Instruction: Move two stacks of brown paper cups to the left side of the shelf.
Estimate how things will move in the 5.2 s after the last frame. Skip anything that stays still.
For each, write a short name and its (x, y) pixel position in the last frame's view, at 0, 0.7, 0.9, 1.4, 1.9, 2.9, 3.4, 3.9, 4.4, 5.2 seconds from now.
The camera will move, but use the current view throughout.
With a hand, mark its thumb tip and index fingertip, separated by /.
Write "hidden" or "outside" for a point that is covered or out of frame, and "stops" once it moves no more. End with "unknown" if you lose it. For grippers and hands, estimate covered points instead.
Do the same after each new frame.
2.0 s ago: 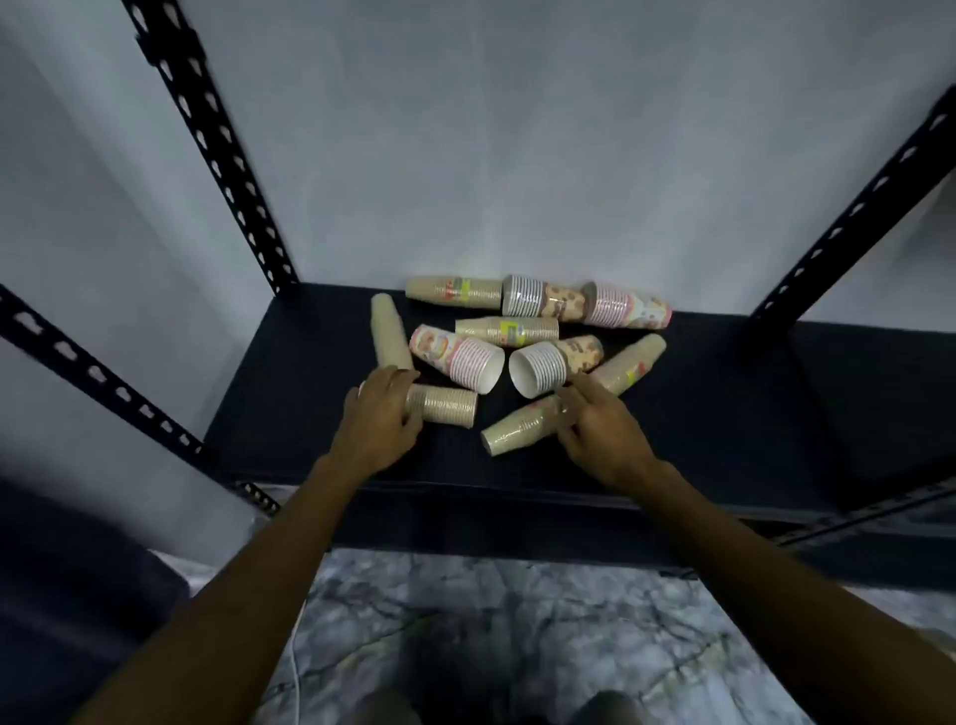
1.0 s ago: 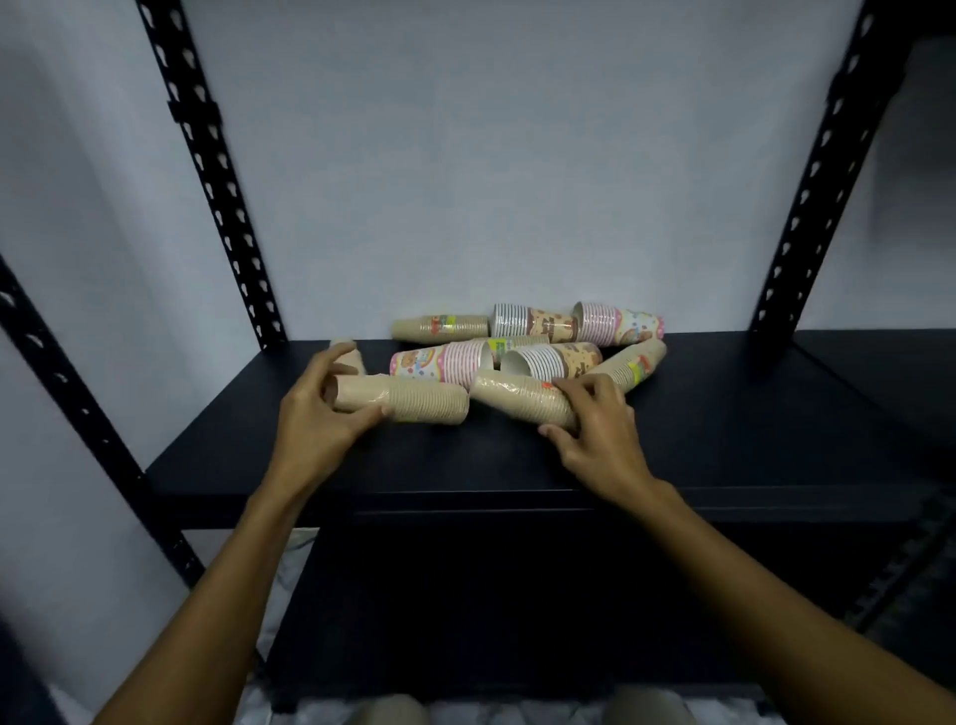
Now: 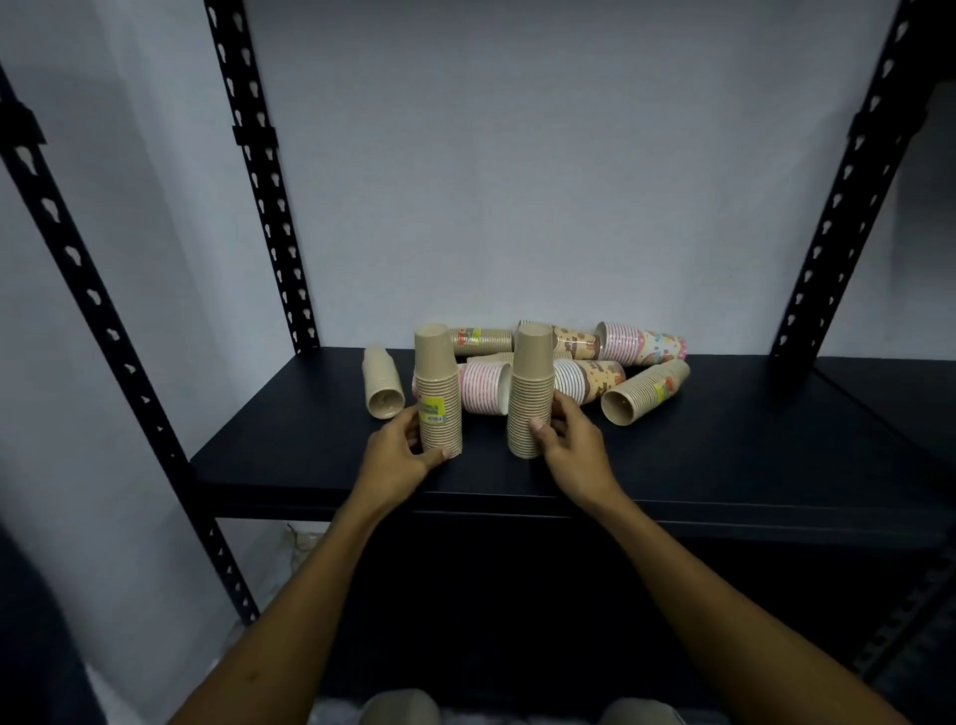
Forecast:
stack of brown paper cups: (438, 390) (444, 390) (448, 389) (465, 383) (463, 384) (466, 382) (464, 383) (407, 386) (260, 393) (268, 380)
stack of brown paper cups: (530, 390) (513, 391) (512, 390) (508, 385) (508, 386) (509, 383) (507, 383) (477, 398) (301, 393) (312, 371)
left hand: (454, 452)/(437, 408) (453, 448)/(437, 409) (459, 447)/(440, 409) (472, 443)/(454, 412) (470, 442)/(454, 413) (477, 442)/(457, 407) (474, 441)/(459, 410) (417, 444)/(409, 415) (282, 446)/(269, 426) (283, 424)/(262, 409)
right hand: (533, 421)/(539, 387) (509, 432)/(523, 401) (521, 435)/(526, 401) (509, 423)/(515, 395) (504, 434)/(515, 403) (508, 428)/(517, 395) (505, 428)/(516, 397) (479, 445)/(483, 412) (316, 436)/(319, 405) (320, 408)/(326, 381)

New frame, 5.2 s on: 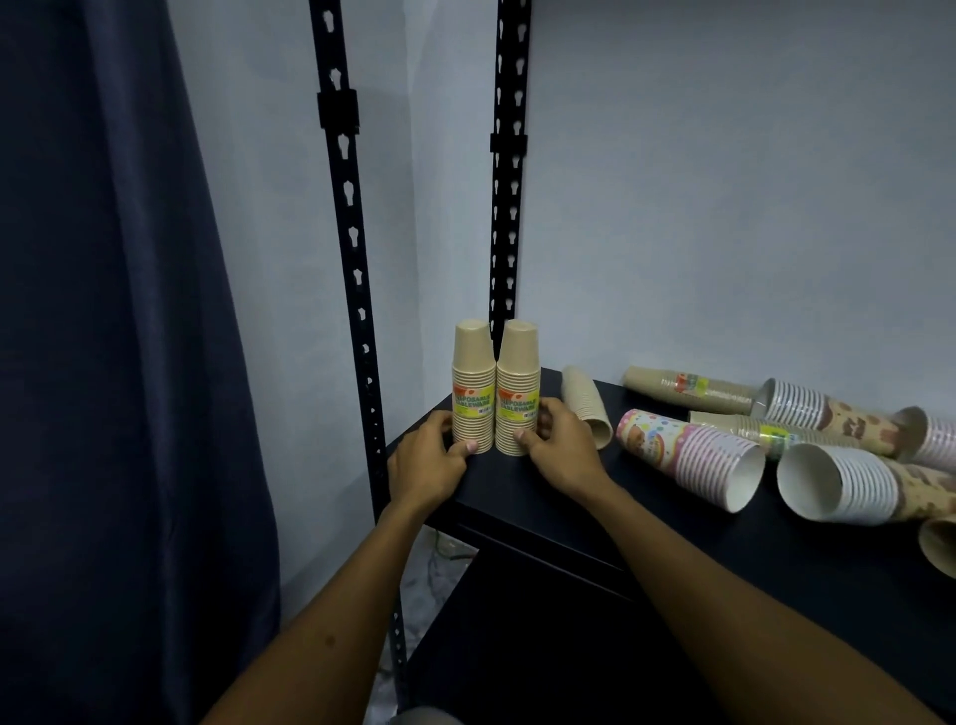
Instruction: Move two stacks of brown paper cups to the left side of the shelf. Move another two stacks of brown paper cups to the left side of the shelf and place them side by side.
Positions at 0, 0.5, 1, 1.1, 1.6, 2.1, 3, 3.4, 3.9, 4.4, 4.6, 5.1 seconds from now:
stack of brown paper cups: (586, 407) (586, 407) (586, 407) (586, 407) (586, 407) (586, 407) (586, 407) (586, 407) (596, 401) (599, 364) (607, 338) (543, 376)
stack of brown paper cups: (766, 437) (766, 437) (766, 437) (766, 437) (766, 437) (766, 437) (766, 437) (766, 437) (762, 435) (748, 399) (740, 354) (630, 365)
left hand: (476, 436)/(459, 415) (476, 426)/(458, 406) (473, 422)/(454, 409) (474, 420)/(454, 407) (476, 422)/(456, 407) (477, 425)/(458, 408) (465, 438)/(452, 428) (573, 422)/(562, 430) (611, 407)/(571, 413) (607, 382)/(581, 396) (611, 376)/(597, 382) (560, 441)/(530, 418)
right hand: (516, 429)/(525, 402) (511, 418)/(520, 398) (514, 414)/(524, 401) (513, 413)/(524, 402) (513, 413)/(524, 401) (512, 413)/(524, 402) (544, 440)/(549, 420) (669, 444)/(657, 424) (790, 449)/(788, 426) (775, 417)/(766, 384) (764, 385)/(757, 365) (627, 397)/(635, 370)

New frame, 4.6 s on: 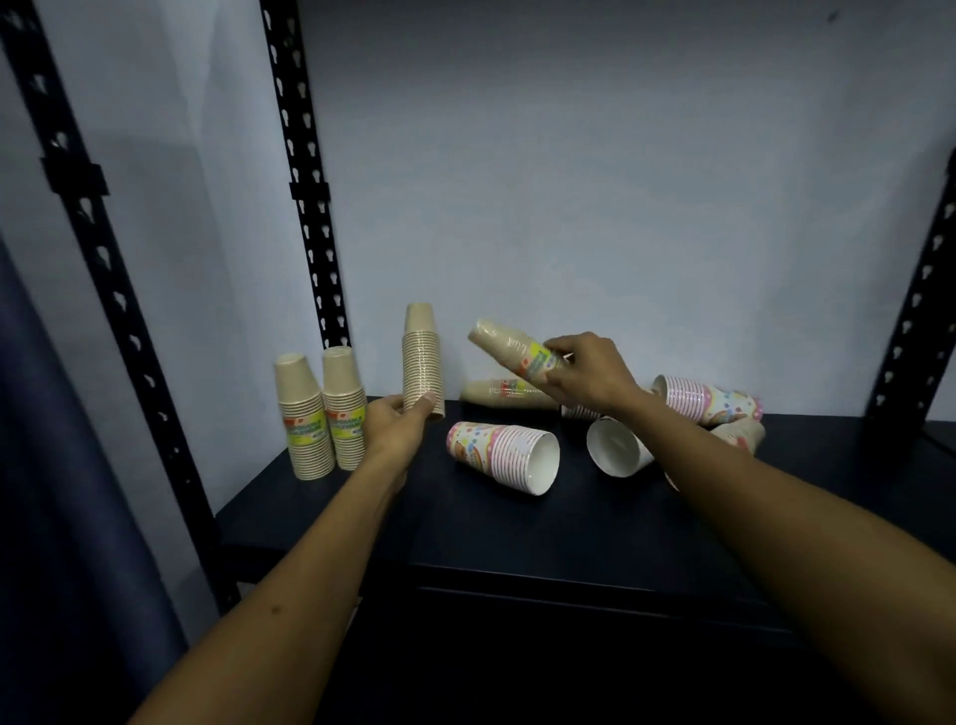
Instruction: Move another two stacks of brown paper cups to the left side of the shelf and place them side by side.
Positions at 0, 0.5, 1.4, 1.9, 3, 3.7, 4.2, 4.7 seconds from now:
stack of brown paper cups: (423, 362) (367, 405) (448, 416) stops
stack of brown paper cups: (526, 357) (435, 382) (508, 406) (510, 405) (500, 411) stops
left hand: (431, 395)/(424, 402) (389, 464)/(359, 449) (481, 469)/(436, 447) (471, 469)/(445, 424) (479, 468)/(447, 434) (472, 468)/(445, 435) (474, 468)/(444, 437) (461, 473)/(445, 430)
right hand: (547, 380)/(543, 364) (433, 412)/(440, 386) (505, 433)/(514, 408) (510, 452)/(515, 408) (492, 459)/(506, 423) (487, 457)/(502, 424) stops

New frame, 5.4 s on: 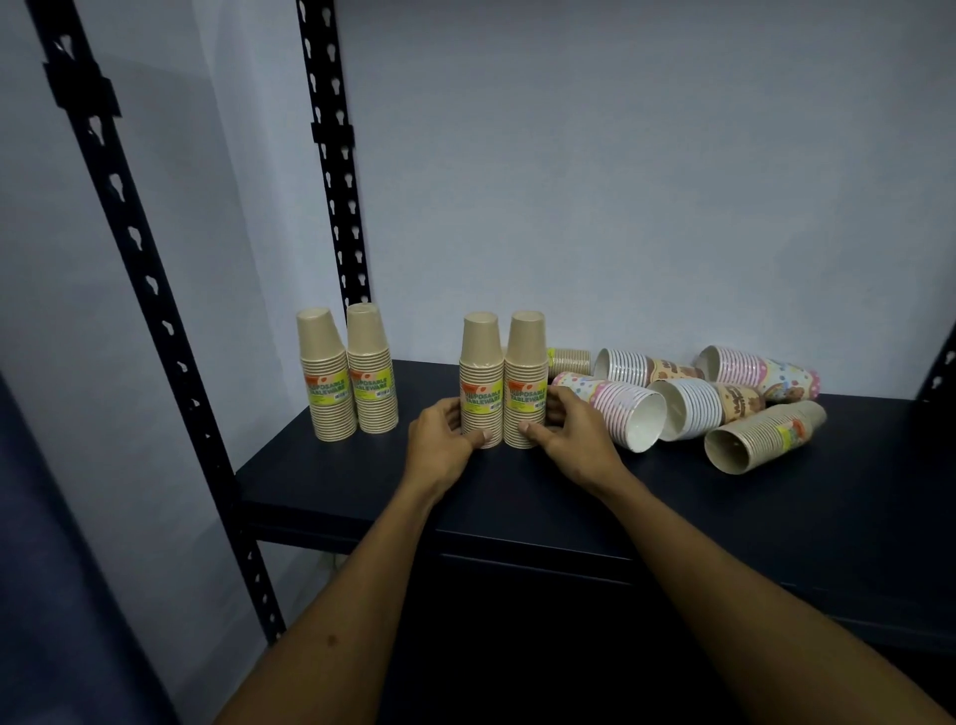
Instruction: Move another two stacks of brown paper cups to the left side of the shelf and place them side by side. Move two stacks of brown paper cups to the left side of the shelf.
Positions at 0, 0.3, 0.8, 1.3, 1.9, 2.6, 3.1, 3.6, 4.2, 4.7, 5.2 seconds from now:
stack of brown paper cups: (481, 380) (479, 384) (390, 404) (327, 405) (324, 400) stops
stack of brown paper cups: (526, 380) (523, 381) (437, 398) (375, 396) (374, 393) stops
left hand: (492, 438)/(469, 400) (489, 440)/(466, 405) (399, 464)/(384, 425) (344, 460)/(320, 433) (341, 456)/(315, 429) (337, 454)/(317, 433) (342, 452)/(319, 431) (341, 449)/(317, 426) (350, 460)/(302, 425) (364, 477)/(359, 466) (496, 429)/(492, 420)
right hand: (519, 424)/(532, 387) (518, 427)/(529, 394) (436, 448)/(449, 415) (380, 446)/(391, 414) (379, 445)/(387, 408) (385, 440)/(395, 417) (386, 436)/(397, 420) (386, 434)/(396, 420) (388, 436)/(407, 411) (448, 458)/(454, 439) (610, 350)/(609, 329)

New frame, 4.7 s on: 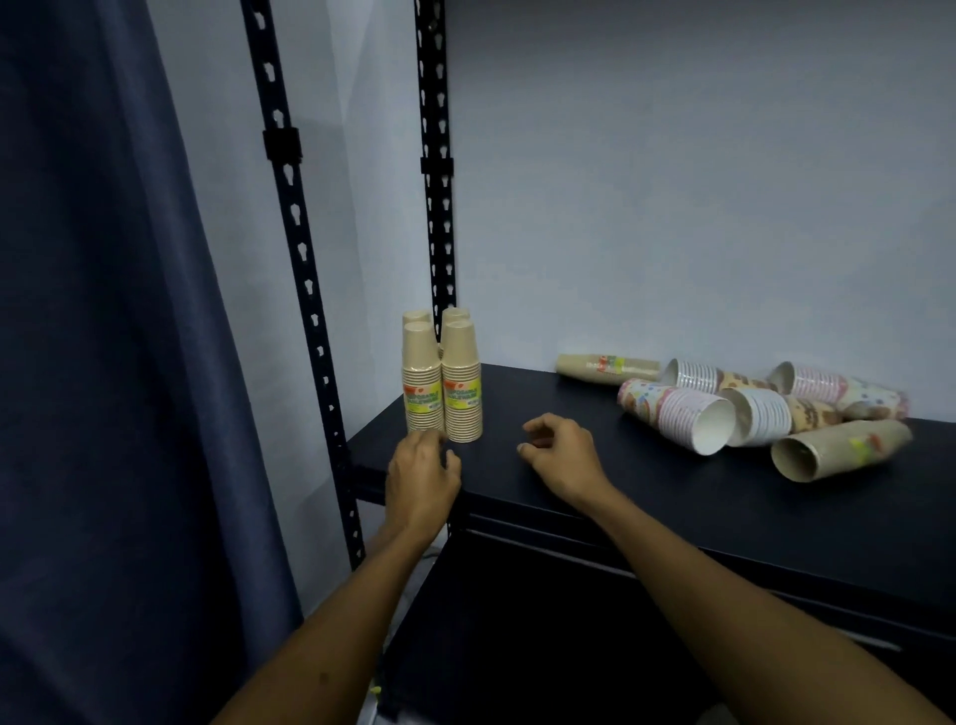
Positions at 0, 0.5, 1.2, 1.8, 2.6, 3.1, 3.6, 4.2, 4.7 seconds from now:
stack of brown paper cups: (608, 368) (608, 368) (607, 367) (578, 347) (634, 384) (636, 393) (647, 401) stops
stack of brown paper cups: (841, 450) (841, 450) (841, 450) (841, 450) (821, 456) (793, 427) (753, 418) (750, 431) (707, 417)
left hand: (448, 453)/(444, 444) (563, 425)/(559, 417) (566, 371)/(558, 357) (562, 313)/(571, 294) (644, 375)/(614, 318) (647, 436)/(623, 400) (659, 451)/(637, 409) (667, 468)/(639, 417) (653, 466)/(638, 420)
right hand: (520, 444)/(525, 429) (674, 357)/(673, 338) (666, 360)/(675, 367) (693, 338)/(706, 331) (833, 440)/(857, 420) (786, 457)/(831, 435) (748, 461)/(808, 416) (732, 489)/(768, 442) (678, 468)/(716, 437)

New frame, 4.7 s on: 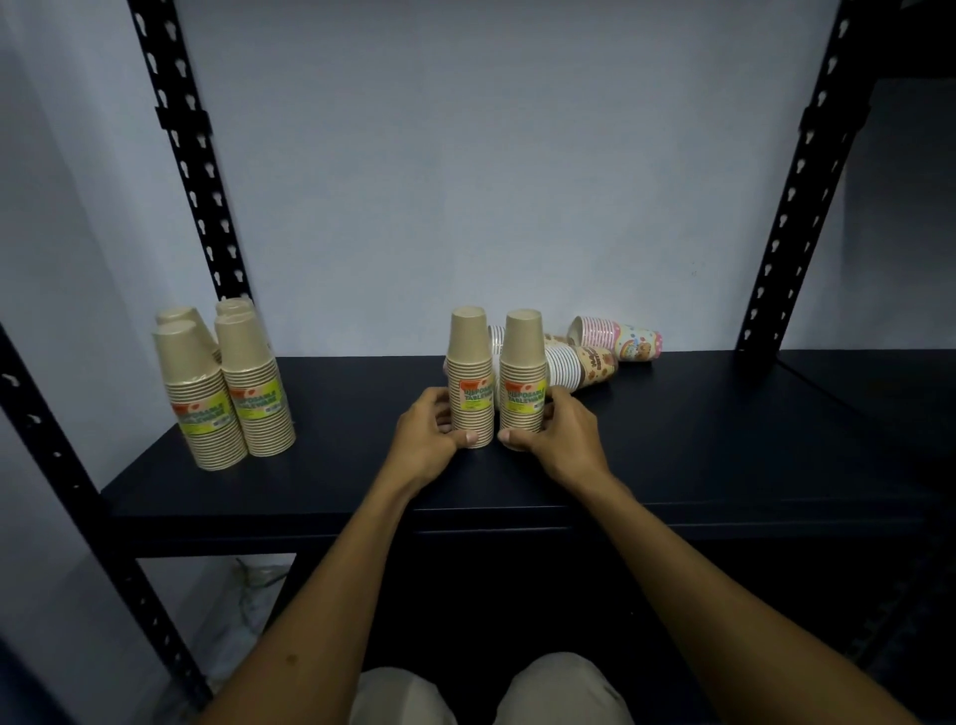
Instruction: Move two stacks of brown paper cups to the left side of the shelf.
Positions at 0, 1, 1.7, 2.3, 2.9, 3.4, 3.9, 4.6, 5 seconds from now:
stack of brown paper cups: (469, 377) (475, 378) (475, 379) (458, 387) (258, 423) (206, 425) stops
stack of brown paper cups: (523, 380) (522, 378) (522, 378) (505, 383) (315, 411) (265, 409) stops
left hand: (477, 437)/(460, 394) (476, 431)/(467, 397) (475, 431)/(465, 399) (458, 439)/(447, 408) (264, 484)/(259, 450) (211, 485)/(193, 448) stops
right hand: (498, 435)/(528, 398) (518, 428)/(535, 393) (517, 427)/(533, 392) (504, 438)/(516, 405) (320, 468)/(334, 429) (274, 463)/(284, 421) stops

